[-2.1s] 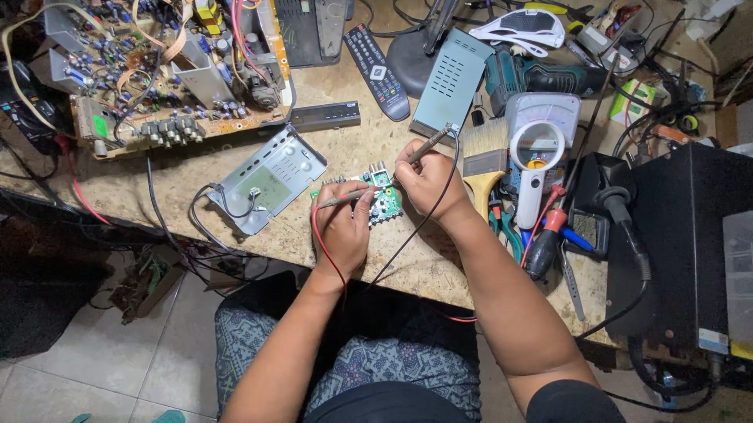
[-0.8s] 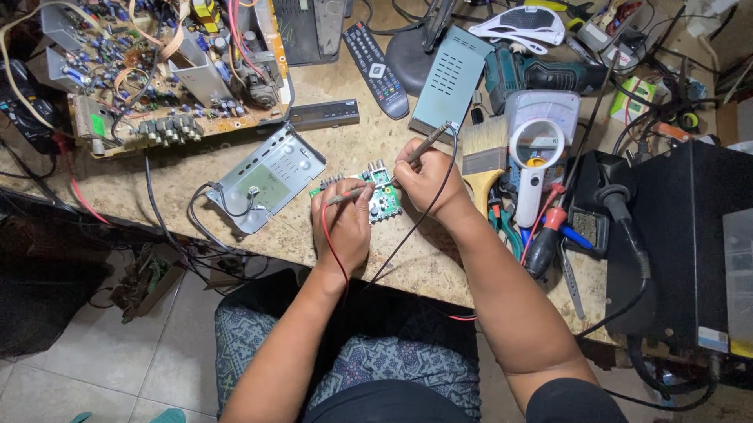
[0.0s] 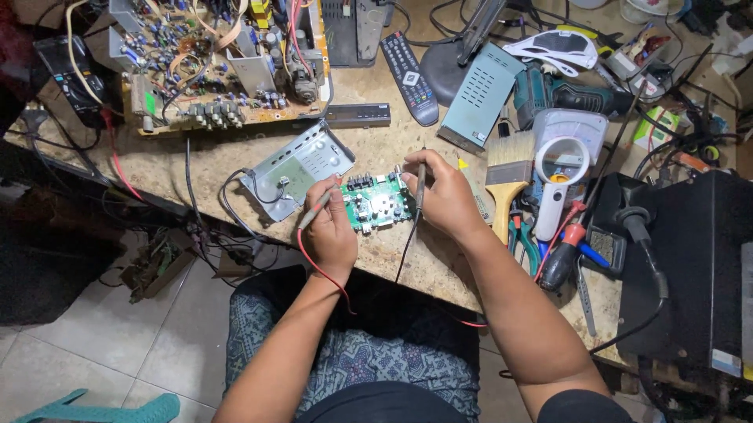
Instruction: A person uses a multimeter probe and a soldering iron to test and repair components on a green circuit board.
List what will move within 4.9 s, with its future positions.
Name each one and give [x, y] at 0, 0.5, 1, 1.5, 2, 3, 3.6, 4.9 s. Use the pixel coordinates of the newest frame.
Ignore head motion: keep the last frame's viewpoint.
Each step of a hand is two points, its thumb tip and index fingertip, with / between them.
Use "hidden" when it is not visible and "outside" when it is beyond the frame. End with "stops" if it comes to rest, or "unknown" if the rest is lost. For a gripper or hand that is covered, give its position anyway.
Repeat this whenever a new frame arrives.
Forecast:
small green circuit board: [375, 201] [381, 197] [385, 199] [378, 211] [374, 208] [385, 210] [396, 211] [389, 215]
multimeter probe with red lead: [318, 207] [304, 224] [308, 229] [317, 224] [331, 215] [324, 211] [327, 208] [320, 207]
multimeter probe with black lead: [420, 184] [436, 174] [434, 174] [417, 178] [408, 195] [411, 193] [431, 182] [415, 192]
left hand: [334, 187]/[337, 182] [323, 206]/[325, 196] [328, 210]/[327, 199] [334, 204]/[334, 195] [347, 197]/[346, 189] [344, 197]/[349, 191] [347, 198]/[352, 191] [336, 195]/[339, 186]
right hand: [405, 177]/[407, 159] [412, 164]/[425, 140] [408, 166]/[419, 143] [396, 185]/[403, 155] [398, 197]/[404, 178] [393, 176]/[394, 170] [412, 159]/[406, 154] [395, 203]/[401, 190]

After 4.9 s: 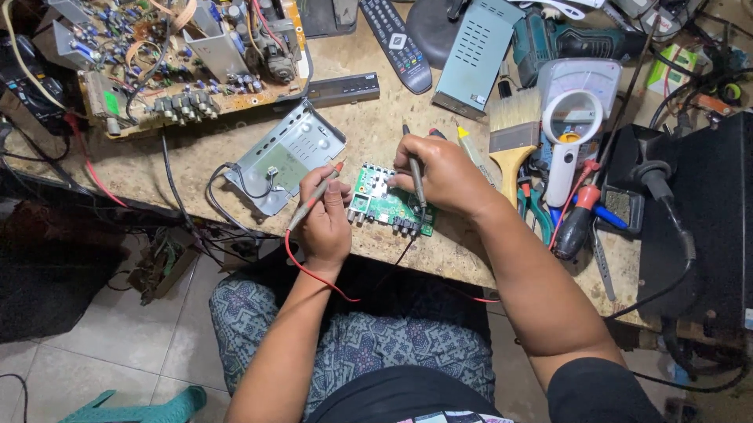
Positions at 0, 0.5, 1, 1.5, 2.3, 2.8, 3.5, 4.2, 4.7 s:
small green circuit board: [388, 201] [384, 186] [373, 183] stops
multimeter probe with red lead: [314, 196] [319, 198] [309, 193] [313, 188] [338, 190] [347, 191] stops
multimeter probe with black lead: [414, 169] [409, 167] [481, 138] [450, 126] [412, 160] [405, 165] stops
left hand: [329, 182]/[332, 171] [339, 181]/[341, 169] [328, 179]/[336, 174] [335, 181]/[345, 181] [362, 181]/[360, 178] stops
right hand: [394, 183]/[399, 168] [391, 173]/[395, 163] [450, 108]/[431, 97] [414, 127]/[410, 117] [388, 168]/[387, 166] [383, 172]/[384, 170] stops

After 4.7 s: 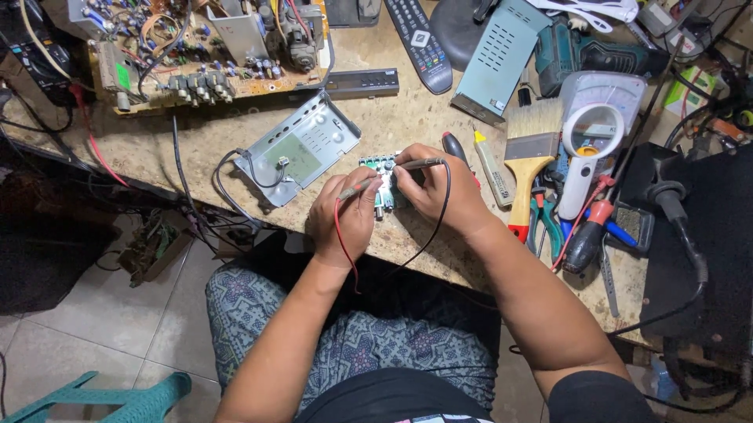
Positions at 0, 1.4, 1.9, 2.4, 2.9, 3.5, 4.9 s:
multimeter probe with red lead: [358, 188] [356, 186] [356, 185] [356, 185] [356, 185] [356, 185] [448, 129]
multimeter probe with black lead: [420, 163] [418, 165] [418, 164] [419, 165] [420, 163] [421, 164] [342, 181]
right hand: [396, 169]/[397, 165] [397, 175]/[399, 167] [398, 174]/[399, 168] [398, 174]/[399, 169] [398, 172]/[399, 166] [397, 172]/[400, 167] [414, 145]/[412, 128]

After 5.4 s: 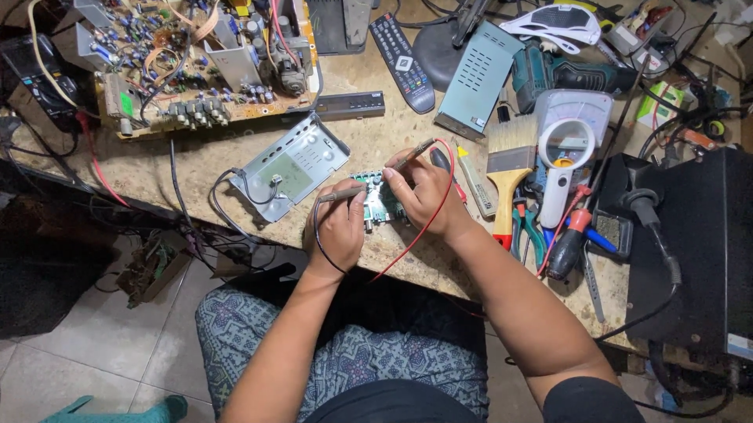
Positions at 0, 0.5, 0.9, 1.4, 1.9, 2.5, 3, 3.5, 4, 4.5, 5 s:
multimeter probe with red lead: [412, 156] [399, 164] [395, 167] stops
right hand: [387, 170]/[386, 162] [381, 180]/[380, 172] stops

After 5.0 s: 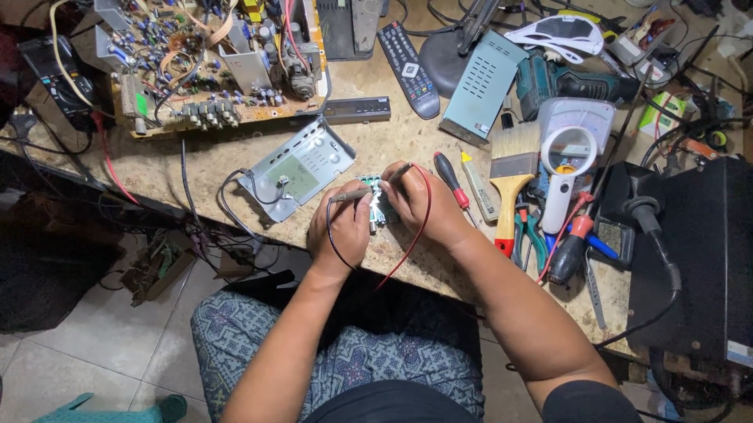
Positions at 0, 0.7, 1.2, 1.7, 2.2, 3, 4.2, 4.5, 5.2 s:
multimeter probe with red lead: [400, 173] [402, 171] [401, 171] [402, 170] [402, 170] [402, 170] [400, 172] [408, 173] [386, 212]
multimeter probe with black lead: [349, 195] [349, 196] [349, 195] [350, 195] [349, 194] [349, 195] [349, 196] [354, 203] [372, 246]
right hand: [385, 186]/[384, 180] [385, 186]/[386, 183] [385, 186]/[385, 181] [386, 184]/[386, 179] [385, 184]/[386, 180] [385, 184]/[385, 179] [386, 185]/[386, 181] [388, 178]/[387, 170] [365, 209]/[358, 196]

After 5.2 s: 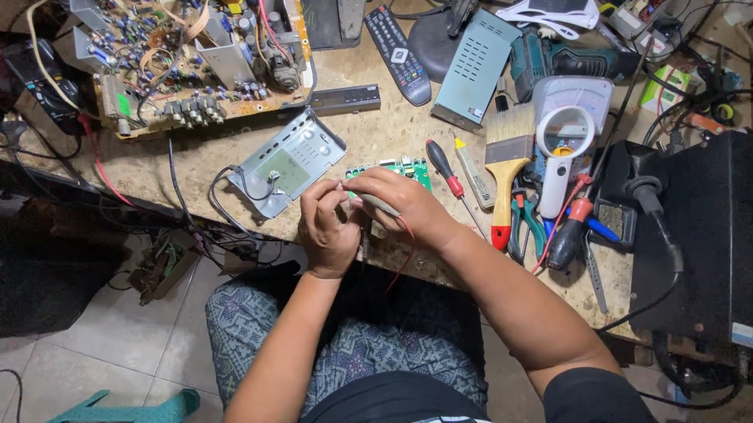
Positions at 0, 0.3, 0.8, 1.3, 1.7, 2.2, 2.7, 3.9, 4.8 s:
multimeter probe with red lead: [376, 203] [372, 215] [317, 220] [304, 213] [290, 220] [321, 205] [330, 177] [327, 192] [333, 198]
multimeter probe with black lead: [365, 239] [359, 239] [383, 183] [440, 141] [390, 184] [373, 233] [361, 212] [425, 152] [413, 152]
left hand: [358, 195]/[345, 195] [355, 195]/[347, 188] [330, 201]/[327, 187] [322, 197]/[324, 183] [307, 202]/[306, 188] [324, 197]/[318, 175] [331, 187]/[321, 171] [357, 182]/[354, 174] [353, 188]/[355, 178]
right hand: [355, 202]/[347, 188] [357, 207]/[351, 192] [388, 163]/[377, 143] [410, 141]/[393, 134] [380, 163]/[375, 147] [370, 200]/[354, 170] [366, 227]/[372, 142] [396, 153]/[397, 149] [386, 158]/[385, 151]

